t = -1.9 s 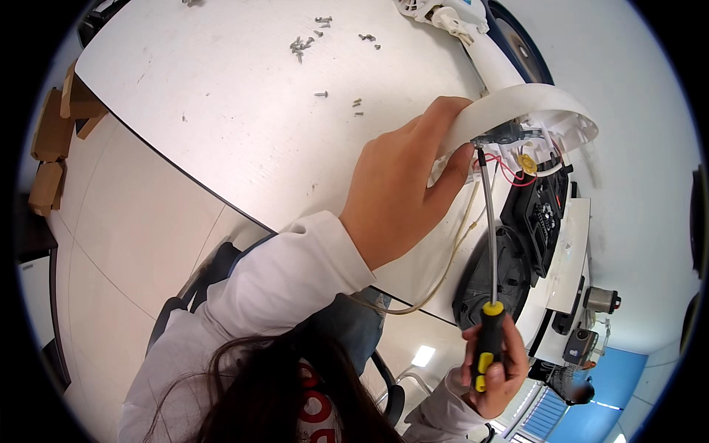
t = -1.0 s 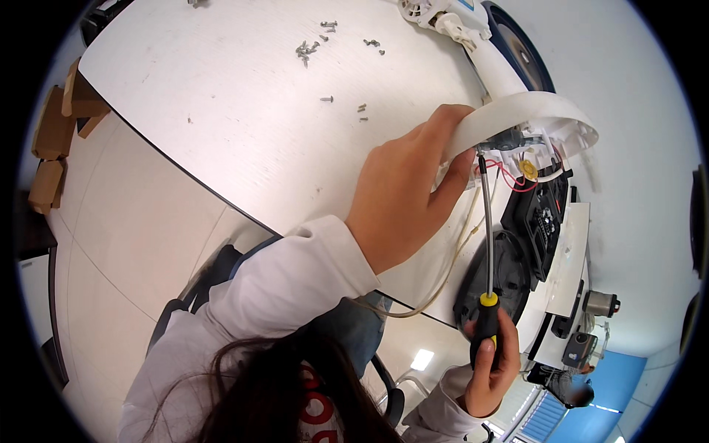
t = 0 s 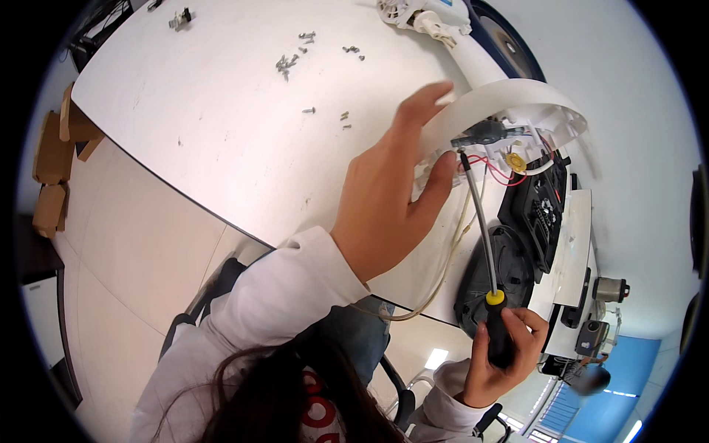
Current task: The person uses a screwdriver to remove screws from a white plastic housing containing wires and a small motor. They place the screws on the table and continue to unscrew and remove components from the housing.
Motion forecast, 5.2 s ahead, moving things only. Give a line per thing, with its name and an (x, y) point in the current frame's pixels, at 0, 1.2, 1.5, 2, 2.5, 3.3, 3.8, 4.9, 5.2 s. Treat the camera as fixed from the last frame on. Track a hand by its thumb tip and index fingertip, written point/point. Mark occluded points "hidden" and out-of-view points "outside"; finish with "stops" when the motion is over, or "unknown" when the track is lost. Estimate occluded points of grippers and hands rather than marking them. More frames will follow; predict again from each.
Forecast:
black and yellow screwdriver: (495, 297) (477, 326) (475, 327) (479, 326) (485, 328) (483, 324) (485, 325) (476, 315) (488, 324)
small metal screw: (460, 150) (444, 136) (445, 131) (444, 132) (447, 129) (443, 134) (349, 124) (316, 112) (316, 112)
left hand: (449, 158)/(449, 99) (428, 135)/(449, 137) (425, 140)/(454, 137) (426, 133)/(450, 138) (432, 132)/(452, 138) (438, 138)/(443, 137) (347, 139)/(354, 122) (314, 118)/(311, 97) (427, 170)/(452, 143)
right hand: (479, 328)/(503, 315) (460, 353)/(489, 340) (459, 355)/(486, 340) (462, 353)/(489, 339) (469, 354)/(494, 340) (469, 350)/(492, 337) (470, 352)/(494, 338) (462, 342)/(485, 328) (472, 345)/(493, 336)

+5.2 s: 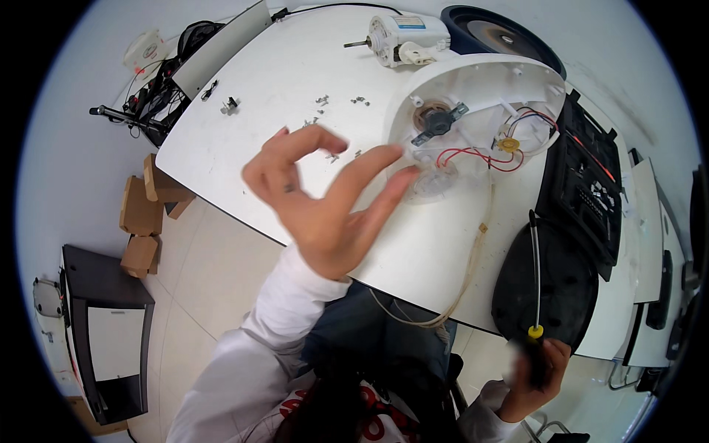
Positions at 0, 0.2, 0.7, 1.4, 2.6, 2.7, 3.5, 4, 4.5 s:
black and yellow screwdriver: (535, 331) (542, 338) (543, 335) (543, 332) (529, 327) (529, 328) (528, 327) (560, 268) (522, 121)
grey metal bracket: (439, 123) (439, 123) (438, 121) (459, 143) (437, 246) (437, 245) (430, 250) stops
left hand: (395, 176)/(383, 148) (432, 153)/(425, 117) (424, 140)/(432, 119) (434, 158)/(450, 140) (427, 259)/(434, 235) (429, 258)/(434, 235) (433, 223)/(437, 212) (399, 166)/(404, 157) (404, 177)/(397, 164)
right hand: (518, 356)/(542, 345) (523, 361)/(548, 351) (527, 359)/(550, 347) (526, 358)/(549, 346) (513, 355)/(537, 341) (513, 355)/(537, 342) (513, 356)/(538, 340) (534, 326)/(555, 287) (442, 157)/(464, 129)

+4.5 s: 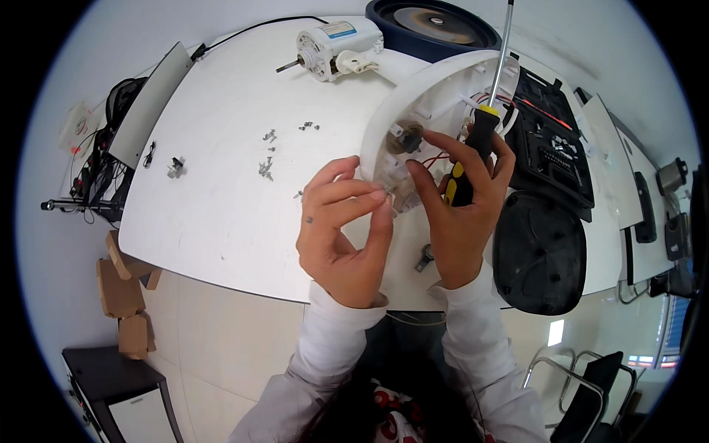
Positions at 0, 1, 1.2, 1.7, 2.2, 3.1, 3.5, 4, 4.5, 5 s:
black and yellow screwdriver: (487, 114) (481, 112) (482, 114) (482, 116) (464, 106) (460, 106) (459, 106) (456, 106) (462, 110) (461, 111)
left hand: (385, 202)/(378, 195) (386, 205)/(379, 195) (385, 204)/(379, 194) (382, 200)/(382, 193) (355, 169)/(369, 163) (373, 155)/(383, 151) (375, 157)/(386, 152) (382, 157)/(388, 152) (377, 161)/(385, 154) (370, 159)/(381, 152)
right hand: (414, 168)/(433, 137) (401, 159)/(428, 140) (405, 162)/(425, 141) (408, 161)/(425, 140) (412, 151)/(415, 137) (413, 151)/(418, 136) (413, 151)/(420, 136) (412, 152)/(419, 134) (410, 155)/(422, 139) (410, 152)/(421, 140)

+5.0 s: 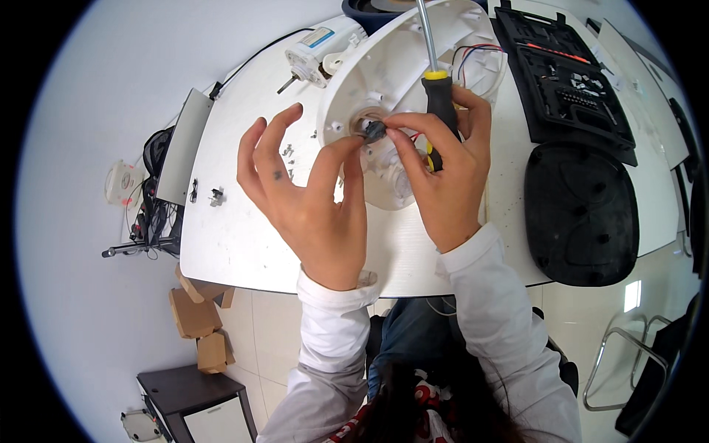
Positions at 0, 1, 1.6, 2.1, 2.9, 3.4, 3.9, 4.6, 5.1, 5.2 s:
black and yellow screwdriver: (435, 76) (434, 78) (572, 186) (553, 221) (496, 211) (487, 211) stops
left hand: (354, 153)/(355, 144) (348, 167)/(350, 154) (328, 215)/(311, 196) (336, 217)/(314, 192) stops
right hand: (397, 135)/(397, 120) (396, 137)/(393, 117) (539, 243)/(568, 206) (545, 285)/(547, 230) (497, 271)/(492, 223) unknown

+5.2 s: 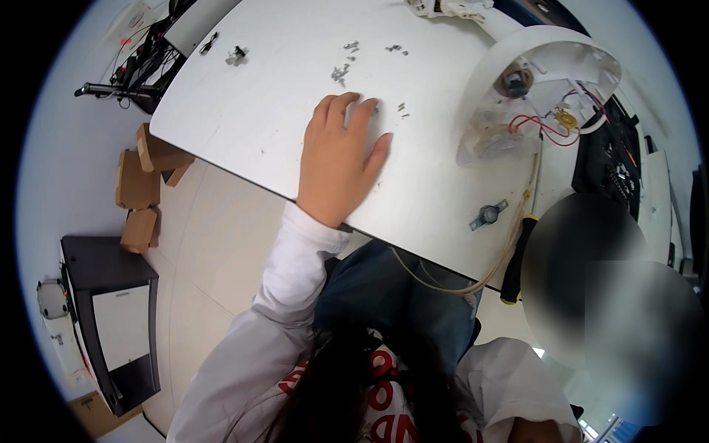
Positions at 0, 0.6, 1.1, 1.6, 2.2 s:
right hand: (515, 293)/(533, 273) (499, 289)/(516, 265) (492, 278)/(508, 250) (483, 259)/(496, 232) (478, 259)/(491, 228)

